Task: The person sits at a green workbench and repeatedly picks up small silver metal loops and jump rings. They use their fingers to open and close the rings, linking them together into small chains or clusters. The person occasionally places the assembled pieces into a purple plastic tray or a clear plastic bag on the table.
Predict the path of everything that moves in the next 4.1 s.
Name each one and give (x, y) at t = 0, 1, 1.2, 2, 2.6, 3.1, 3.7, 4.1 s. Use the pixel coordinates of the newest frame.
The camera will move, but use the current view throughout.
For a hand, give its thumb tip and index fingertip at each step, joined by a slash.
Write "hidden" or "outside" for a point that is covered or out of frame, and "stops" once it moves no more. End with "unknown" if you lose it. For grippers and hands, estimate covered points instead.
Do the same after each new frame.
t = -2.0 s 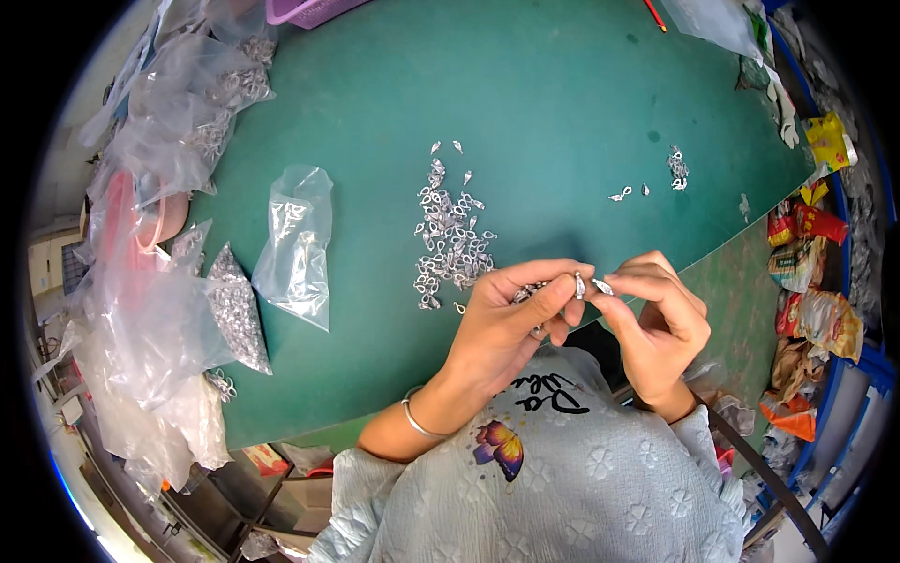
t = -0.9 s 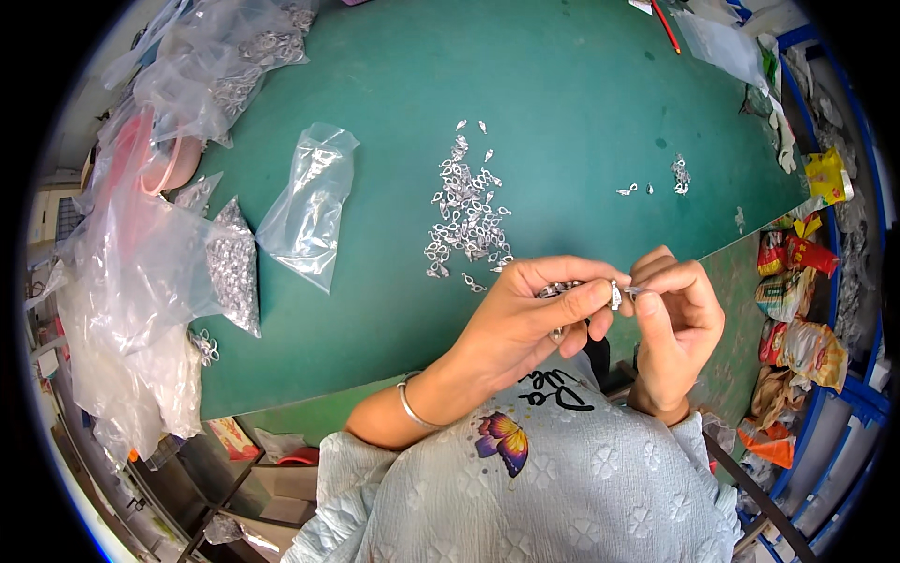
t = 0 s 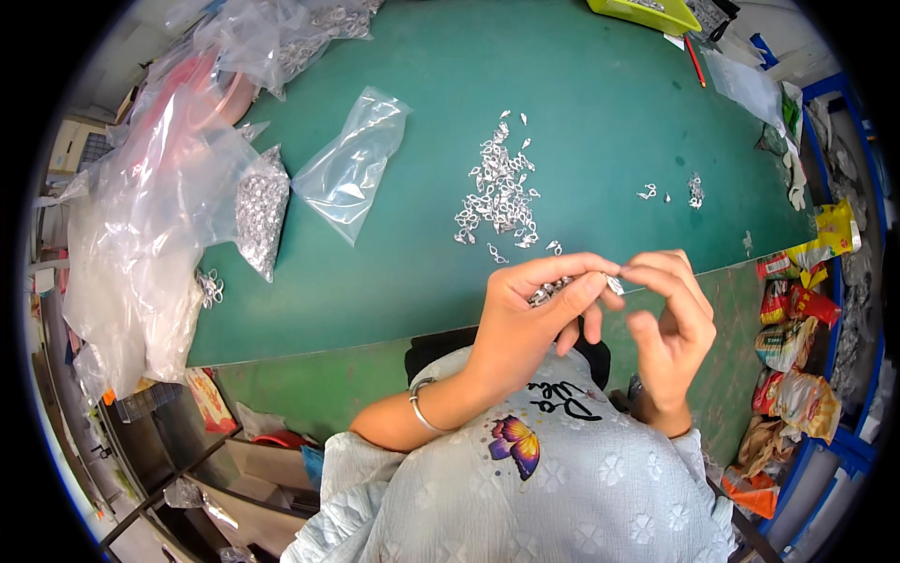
handful of silver clasps: (548, 291) (516, 339) (507, 335) (505, 319) (517, 320) (519, 339) stops
silver clasp: hidden (583, 274) (586, 240) (583, 235) (571, 311) (578, 331) stops
left hand: (595, 277)/(614, 270) (521, 307)/(542, 299) (505, 301)/(526, 298) (509, 286)/(528, 286) (555, 318)/(557, 294) (564, 338)/(570, 320) stops
right hand: (621, 297)/(632, 272) (589, 281)/(588, 278) (592, 244)/(597, 241) (596, 245)/(599, 229) (577, 313)/(569, 304) (571, 342)/(576, 323) stops

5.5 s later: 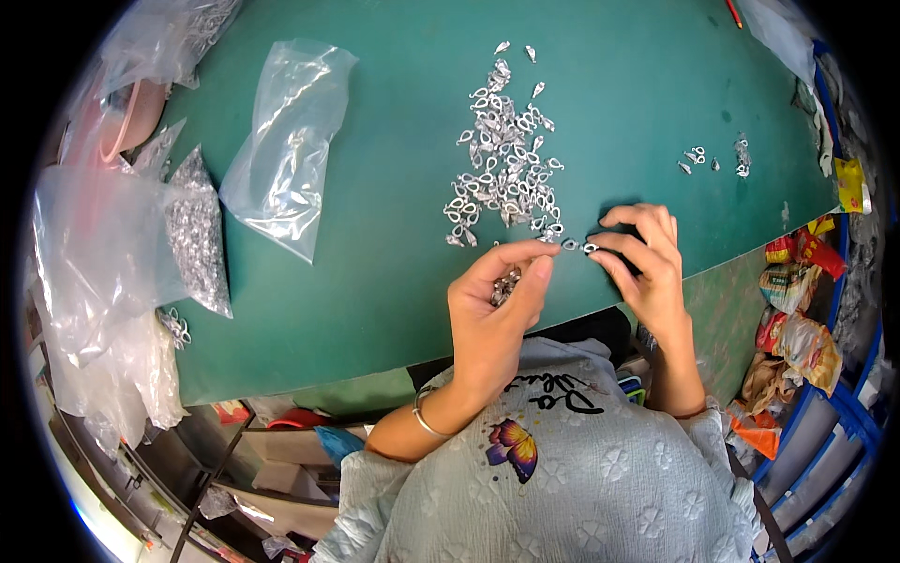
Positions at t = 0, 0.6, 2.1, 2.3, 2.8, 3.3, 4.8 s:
handful of silver clasps: (505, 287) (546, 351) (545, 381) (543, 382) (539, 387) (539, 383) (537, 339)
silver clasp: (591, 248) (615, 343) (615, 384) (615, 386) (614, 391) (613, 386) (727, 205)
left hand: (546, 265)/(552, 249) (599, 346)/(608, 325) (598, 377)/(608, 366) (595, 376)/(605, 367) (591, 382)/(604, 373) (593, 380)/(603, 368) (579, 322)/(589, 313)
right hand: (600, 257)/(603, 239) (610, 349)/(618, 334) (610, 388)/(617, 373) (610, 391)/(622, 371) (605, 394)/(617, 377) (606, 387)/(617, 371) (724, 212)/(722, 207)

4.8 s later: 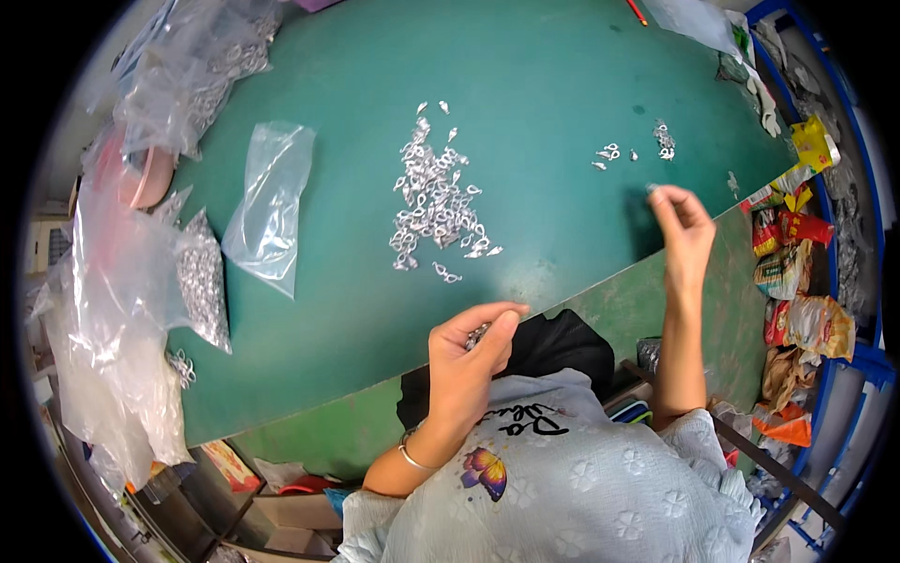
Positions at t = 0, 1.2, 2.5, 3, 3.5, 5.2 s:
handful of silver clasps: (477, 336) (504, 287) (495, 318) (479, 324) hidden (462, 333)
silver clasp: (652, 187) (707, 139) hidden hidden hidden hidden
silver clasp: (453, 134) (453, 134) (453, 134) (453, 134) (454, 134) (519, 317)
small cluster of silver clasps: (607, 155) (607, 155) (663, 136) hidden hidden hidden
left hand: (511, 315)/(523, 308) (536, 269)/(544, 264) (528, 300)/(536, 293) (515, 306)/(525, 297) (507, 300)/(506, 275) (494, 320)/(511, 306)
right hand: (654, 196)/(653, 194) (715, 145)/(719, 147) (663, 149)/(667, 143) (727, 132)/(730, 133) (493, 151)/(477, 131) (524, 321)/(527, 304)

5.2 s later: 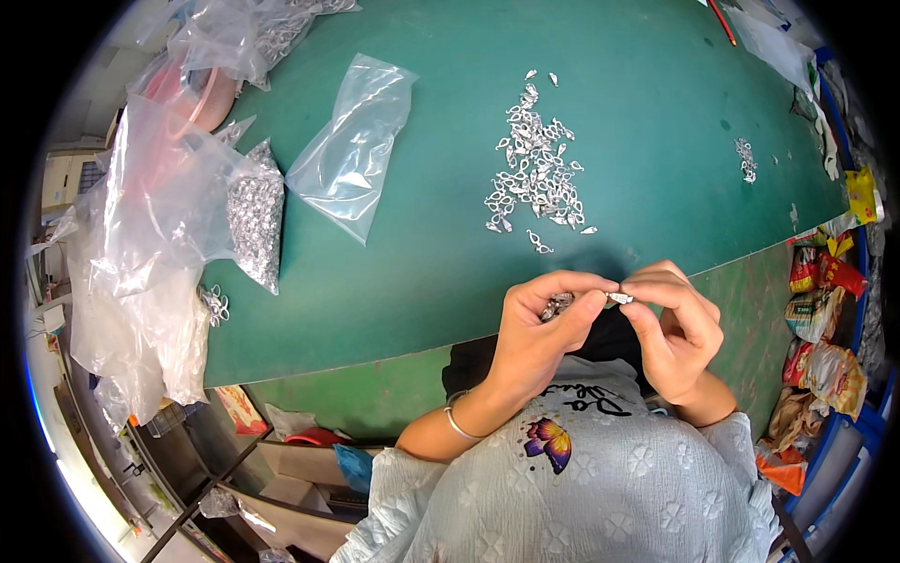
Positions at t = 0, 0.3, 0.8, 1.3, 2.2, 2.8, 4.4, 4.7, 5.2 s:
handful of silver clasps: (557, 305) (553, 304) (545, 313) (548, 301) (517, 286) (526, 288) (548, 311) (545, 304) (507, 287)
silver clasp: (620, 298) (601, 302) hidden hidden hidden hidden hidden hidden hidden
silver clasp: (589, 231) (589, 231) (602, 239) (608, 283) (717, 164) stops
silver clasp: hidden hidden (588, 214) (588, 214) (588, 214) (606, 221) (609, 291) (603, 283) outside
left hand: (593, 298)/(609, 287) (584, 289)/(593, 294) (560, 275)/(571, 271) (598, 291)/(600, 274) (551, 266)/(553, 249) (561, 269)/(565, 254) (595, 301)/(599, 281) (590, 295)/(594, 275) (540, 269)/(544, 257)
right hand: (620, 304)/(629, 287) (610, 308)/(616, 299) (608, 246)/(606, 234) (622, 285)/(607, 271) (717, 172)/(725, 167) (605, 232)/(609, 217) (610, 298)/(617, 281) (603, 293)/(610, 278) outside

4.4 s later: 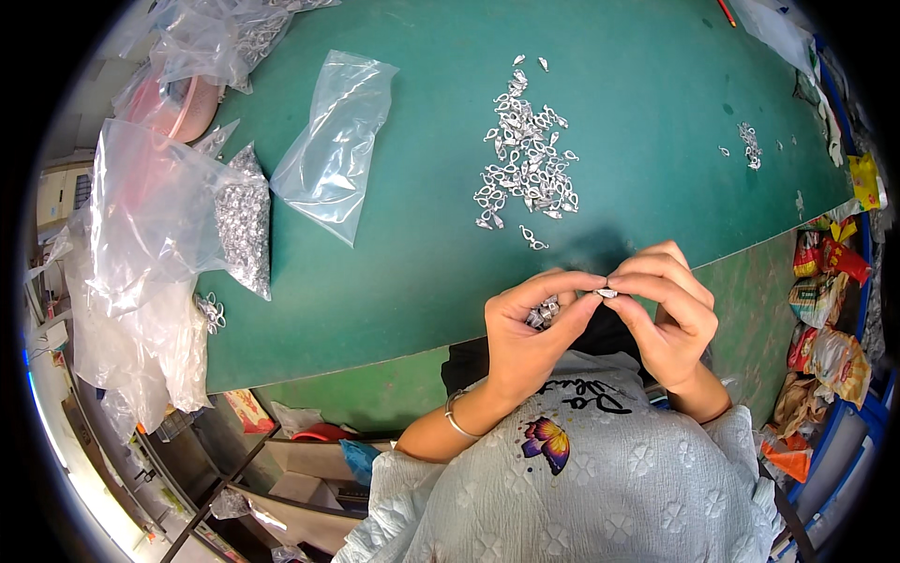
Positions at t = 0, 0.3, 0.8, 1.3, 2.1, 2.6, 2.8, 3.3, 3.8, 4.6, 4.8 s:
handful of silver clasps: (543, 312) (540, 304) (500, 287) (521, 298) (525, 270) (537, 291) (536, 305) (540, 332) (506, 291) (497, 239) (511, 236)
silver clasp: (606, 293) (600, 284) outside hidden hidden hidden hidden hidden hidden hidden hidden
silver clasp: (543, 63) (543, 63) (543, 63) (543, 63) (586, 241) (600, 273) (609, 286) (619, 323) (708, 142) (713, 136) (713, 136)
silver clasp: hidden hidden hidden hidden hidden hidden hidden hidden hidden (554, 120) (579, 182)
left hand: (593, 301)/(597, 280) (588, 294)/(591, 273) (535, 267)/(538, 254) (521, 259)/(550, 268) (577, 256)/(574, 227) (590, 280)/(595, 263) (592, 291)/(595, 273) (598, 320)/(602, 304) (538, 271)/(543, 254) (537, 217)/(535, 196) (564, 215)/(558, 183)
right hand: (608, 299)/(615, 281) (601, 292)/(608, 277) outside (589, 95)/(573, 75) (585, 258)/(588, 234) (602, 286)/(609, 261) (606, 302)/(616, 276) (616, 328)/(628, 308) (711, 147)/(717, 145) (562, 128)/(557, 115) (582, 195)/(582, 175)

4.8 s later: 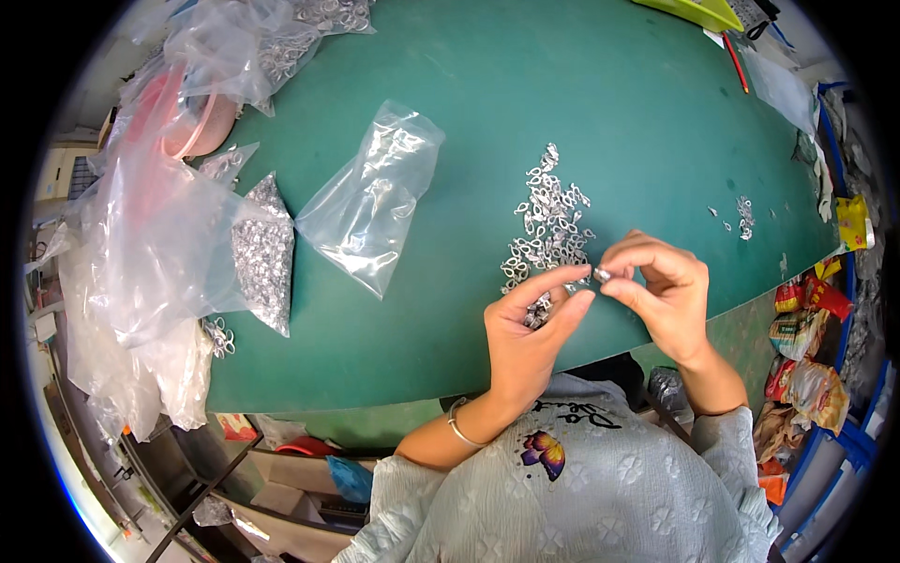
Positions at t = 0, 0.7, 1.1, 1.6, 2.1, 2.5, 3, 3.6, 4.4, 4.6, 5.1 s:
handful of silver clasps: (537, 312) (574, 365) (577, 361) (573, 281) (543, 259) (514, 276) (511, 296) (508, 320) (550, 373) (551, 377) (552, 385)
large pile of silver clasps: (547, 228) (547, 228) (547, 228) (547, 228) (547, 228) (547, 228) (546, 244) (559, 253) stops
silver clasp: (602, 274) (642, 353) (647, 348) (633, 262) (613, 181) hidden hidden hidden hidden hidden hidden
silver clasp: hidden hidden hidden hidden hidden hidden hidden (562, 202) (609, 358) (611, 363) (615, 376)
left hand: (584, 298)/(582, 270) (623, 354)/(631, 340) (626, 349)/(633, 335) (613, 266)/(617, 257) (581, 239)/(585, 230) (546, 259)/(550, 251) (554, 318)/(553, 309) (540, 304)/(538, 288) (595, 365)/(602, 346) (601, 370)/(604, 351) (605, 384)/(608, 364)
right hand: (602, 286)/(605, 269) (638, 363)/(652, 349) (648, 357)/(657, 344) (640, 278)/(642, 255) (615, 176)/(613, 165) (541, 128)/(526, 105) (587, 285)/(583, 266) (571, 207)/(566, 198) (614, 363)/(615, 349) (617, 364)/(616, 356) (619, 375)/(623, 366)

